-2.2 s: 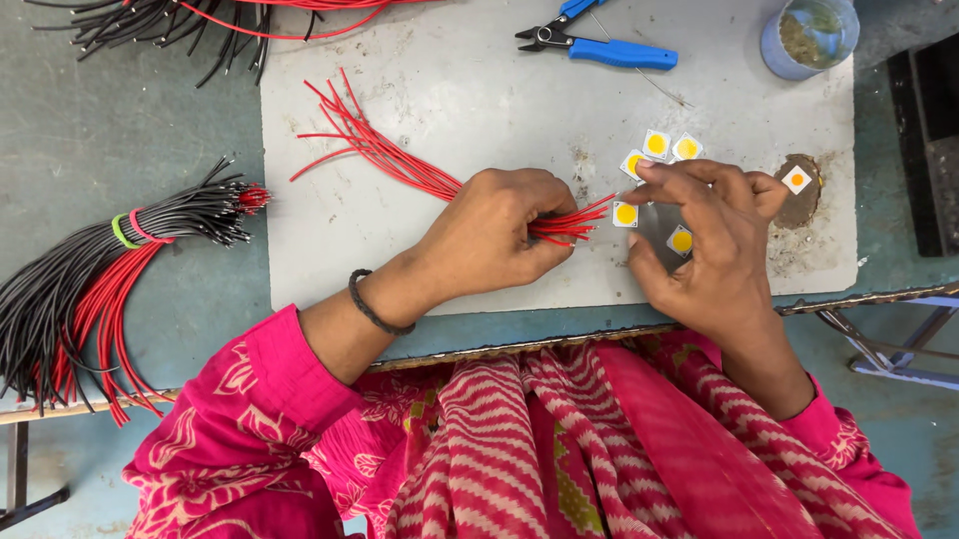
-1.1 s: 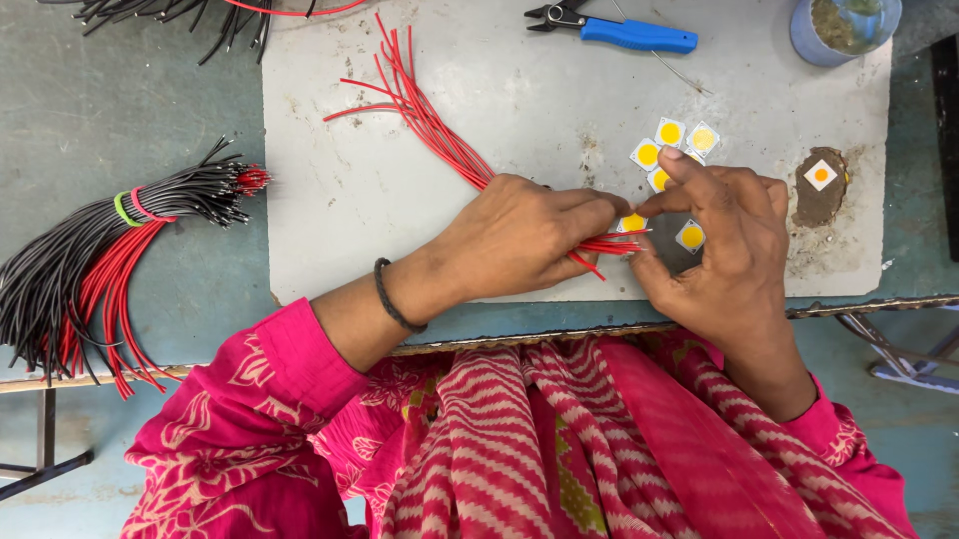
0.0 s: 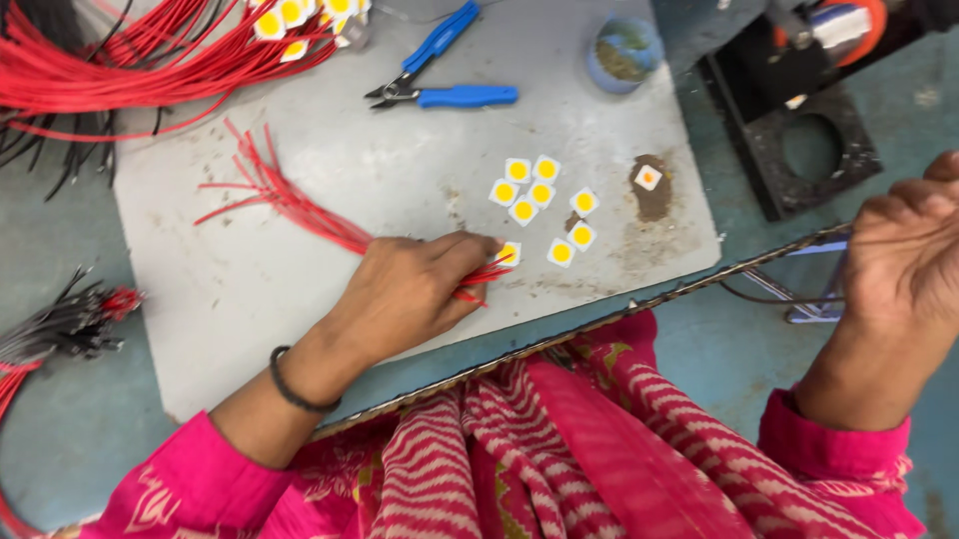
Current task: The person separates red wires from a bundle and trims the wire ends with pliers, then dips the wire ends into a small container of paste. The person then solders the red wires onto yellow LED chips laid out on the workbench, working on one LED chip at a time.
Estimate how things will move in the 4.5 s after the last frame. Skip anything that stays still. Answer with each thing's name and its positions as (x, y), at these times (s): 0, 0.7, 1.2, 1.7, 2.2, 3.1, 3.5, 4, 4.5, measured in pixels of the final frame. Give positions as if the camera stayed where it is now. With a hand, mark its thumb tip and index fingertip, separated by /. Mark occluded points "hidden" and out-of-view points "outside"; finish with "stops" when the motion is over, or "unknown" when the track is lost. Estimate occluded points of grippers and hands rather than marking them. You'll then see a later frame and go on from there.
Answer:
blue soldering iron: hidden outside (901, 285) (825, 266) (867, 274) (869, 272) (877, 281) stops
left hand: (478, 292)/(485, 252) (468, 287)/(467, 264) (460, 294)/(470, 265) (464, 293)/(470, 263) (474, 291)/(479, 261) stops
right hand: outside/(953, 212) outside (945, 266)/(900, 271) (867, 251)/(843, 255) (913, 265)/(873, 278) (911, 258)/(875, 271) (923, 276)/(884, 288) (920, 288)/(902, 290) (911, 280)/(895, 282)

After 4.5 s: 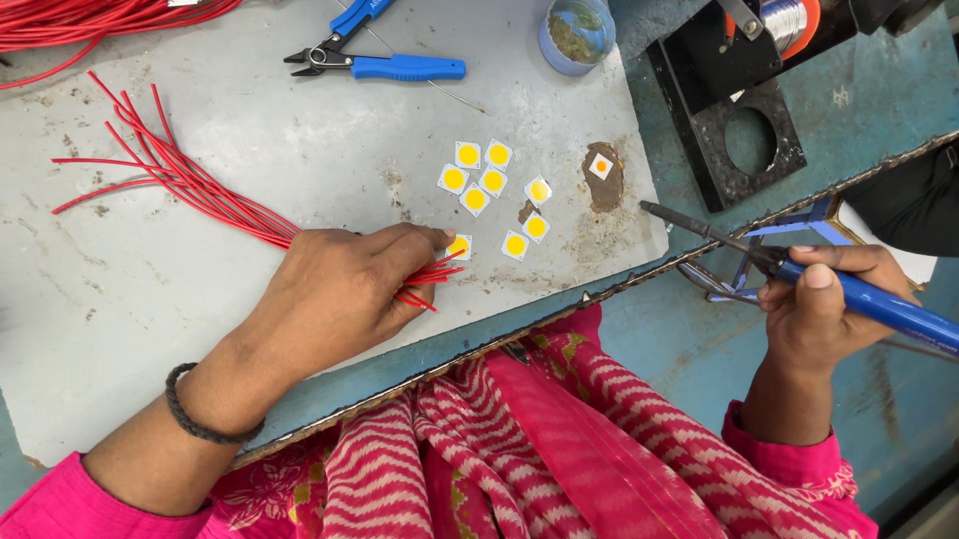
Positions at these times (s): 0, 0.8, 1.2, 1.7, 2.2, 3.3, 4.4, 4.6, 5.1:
bunch of loose red wires: (258, 220) (261, 221) (261, 219) (262, 218) (257, 221) (276, 213) (309, 203) stops
blue soldering iron: (794, 269) (796, 274) (796, 280) (796, 279) (804, 263) (777, 218) (635, 224) (630, 227) (618, 241)
square yellow LED chip: (458, 246) (459, 248) (459, 248) (460, 246) (458, 248) (465, 238) (476, 217) stops
left hand: (429, 285)/(430, 251) (428, 290)/(433, 252) (427, 292)/(432, 253) (428, 291)/(435, 249) (425, 293)/(433, 250) (438, 281)/(447, 236) (450, 255)/(458, 209) (448, 257)/(457, 212) (450, 261)/(453, 217)
right hand: (824, 264)/(810, 266) (828, 264)/(812, 264) (824, 270)/(812, 268) (828, 266)/(813, 266) (840, 242)/(819, 250) (810, 204)/(785, 215) (668, 212)/(658, 222) (658, 210)/(650, 227) (643, 230)/(640, 238)

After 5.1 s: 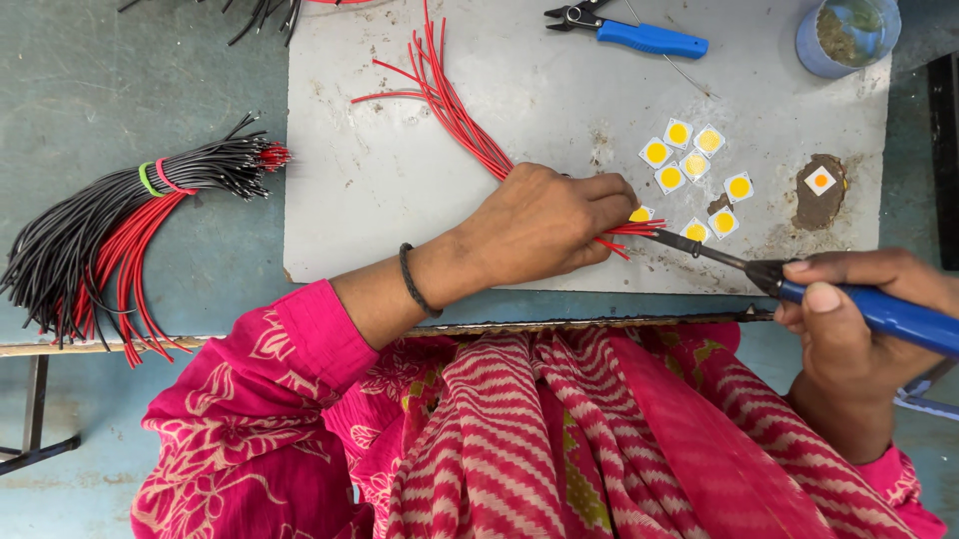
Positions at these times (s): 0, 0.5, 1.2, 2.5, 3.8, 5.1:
bunch of loose red wires: (496, 162) (495, 166) (492, 169) (497, 166) (497, 166) (440, 138)
blue soldering iron: (794, 284) (794, 284) (831, 292) (822, 286) (793, 283) (675, 156)
square yellow LED chip: (640, 216) (637, 218) (633, 219) (639, 217) (641, 217) (610, 126)
left hand: (601, 249)/(621, 208) (598, 249)/(611, 215) (594, 250)/(613, 218) (601, 246)/(619, 213) (598, 249)/(625, 215) (570, 153)/(565, 133)
right hand: (834, 281)/(823, 290) (829, 274)/(819, 276) (883, 292)/(871, 293) (877, 275)/(857, 278) (832, 267)/(816, 266) (665, 209)/(664, 176)

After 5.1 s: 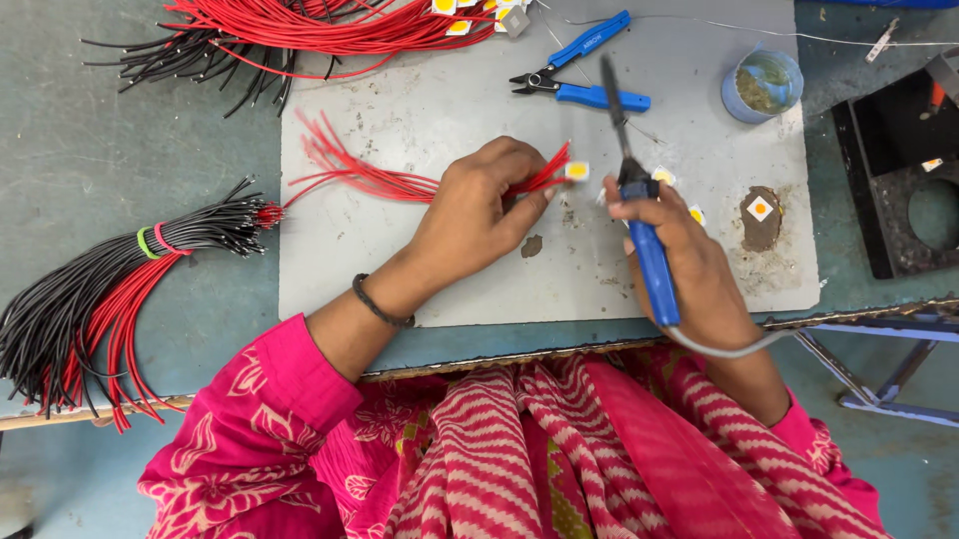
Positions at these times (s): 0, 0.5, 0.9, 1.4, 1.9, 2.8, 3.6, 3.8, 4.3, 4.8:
bunch of loose red wires: (423, 189) (432, 199) (435, 197) (436, 198) (440, 193) (428, 198) (449, 197) (455, 200) (465, 193) (473, 189)
blue soldering iron: (637, 195) (650, 198) (657, 198) (656, 191) (661, 183) (615, 206) (643, 198) (651, 193) (904, 225) (903, 205)
square yellow LED chip: (577, 171) (596, 217) (588, 271) (588, 272) (557, 292) (502, 333) (522, 328) (527, 324) (541, 312) (548, 304)
square yellow LED chip: hidden (602, 249) (597, 247) (597, 238) (597, 238) (575, 251) (584, 246) (586, 242) (592, 243) (598, 234)
left hand: (543, 196)/(537, 179) (566, 211)/(561, 197) (561, 242)/(559, 231) (559, 228)/(557, 220) (555, 227)/(545, 218) (527, 272)/(534, 254) (546, 267)/(566, 248) (554, 264)/(567, 245) (557, 267)/(573, 241) (564, 257)/(578, 234)
right hand: (633, 241)/(629, 213) (612, 257)/(635, 222) (609, 258)/(641, 216) (600, 259)/(638, 216) (595, 253)/(645, 201) (575, 270)/(599, 225) (593, 262)/(630, 216) (599, 254)/(638, 208) outside/(914, 211) outside/(924, 197)

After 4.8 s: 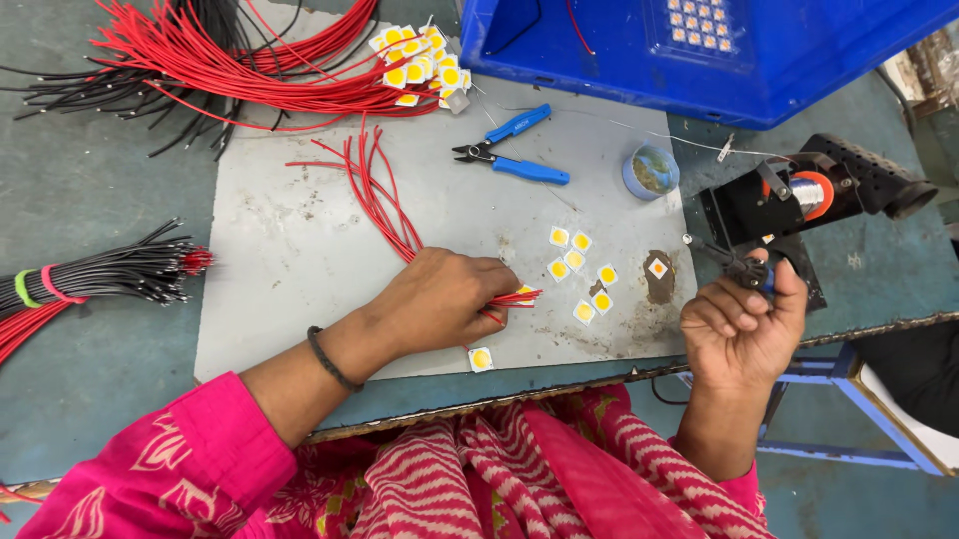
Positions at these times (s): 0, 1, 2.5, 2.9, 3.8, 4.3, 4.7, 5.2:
bunch of loose red wires: (408, 247) (421, 250) (388, 261) stops
blue soldering iron: (752, 274) (640, 199) (801, 358) (799, 359) (814, 397) (816, 408) (813, 407) (810, 401)
square yellow LED chip: (479, 359) (492, 360) (468, 378) stops
square yellow LED chip: (524, 292) (535, 292) (518, 308) stops
left hand: (494, 313)/(506, 292) (510, 316)/(507, 297) (488, 329)/(500, 307) (489, 339)/(500, 310) (479, 336)/(495, 309) stops
right hand: (789, 265)/(765, 268) (655, 179)/(646, 189) (833, 348)/(811, 352) (831, 355)/(807, 353) (853, 398)/(860, 392) (844, 403)/(868, 397) (836, 407)/(837, 407) (828, 398)/(829, 399)

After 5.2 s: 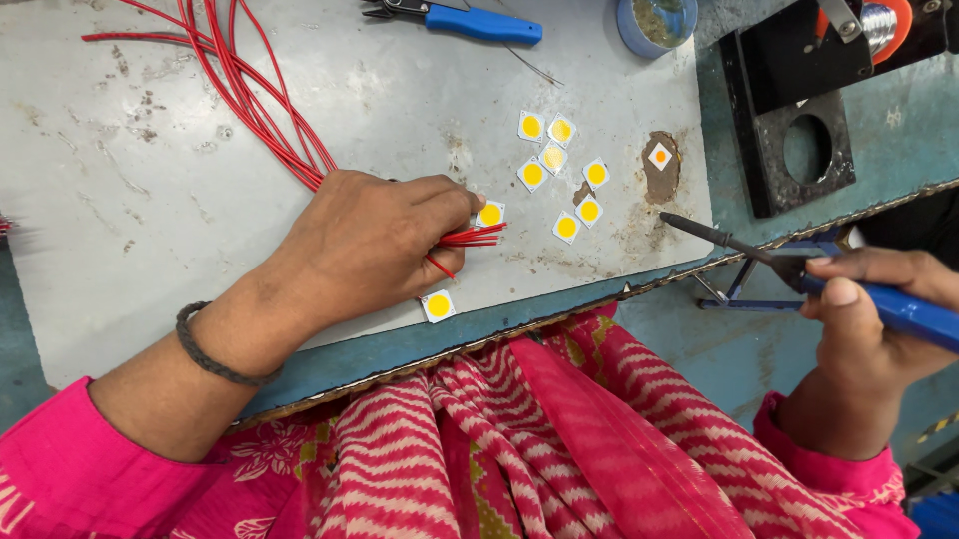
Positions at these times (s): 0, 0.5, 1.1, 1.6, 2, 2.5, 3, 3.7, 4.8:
bunch of loose red wires: (312, 174) (315, 175) (314, 168) (328, 161) (334, 160) (338, 158) (333, 158) (333, 157) (303, 152)
blue soldering iron: (818, 279) (878, 221) (838, 213) (834, 223) (695, 221) (664, 216) (647, 246) (644, 234) (682, 147)
square yellow LED chip: (437, 305) (441, 305) (440, 298) (449, 289) (452, 282) (454, 278) (452, 278) (450, 278) (464, 272)
square yellow LED chip: (490, 214) (492, 213) (489, 208) (494, 201) (493, 199) (495, 195) (494, 195) (493, 195) (520, 146)
left hand: (447, 246)/(462, 214) (451, 249)/(462, 217) (455, 242)/(462, 213) (462, 237)/(466, 202) (466, 229)/(472, 192) (471, 236)/(470, 192) (472, 239)/(468, 198) (470, 241)/(466, 202) (466, 191)/(460, 172)
right hand: (842, 275)/(838, 273) (936, 211)/(909, 223) (871, 195)/(853, 205) (887, 226)/(842, 232) (741, 212)/(726, 216) (694, 197)/(705, 195) (653, 245)/(663, 235) (661, 222)/(652, 220) (685, 186)/(687, 147)

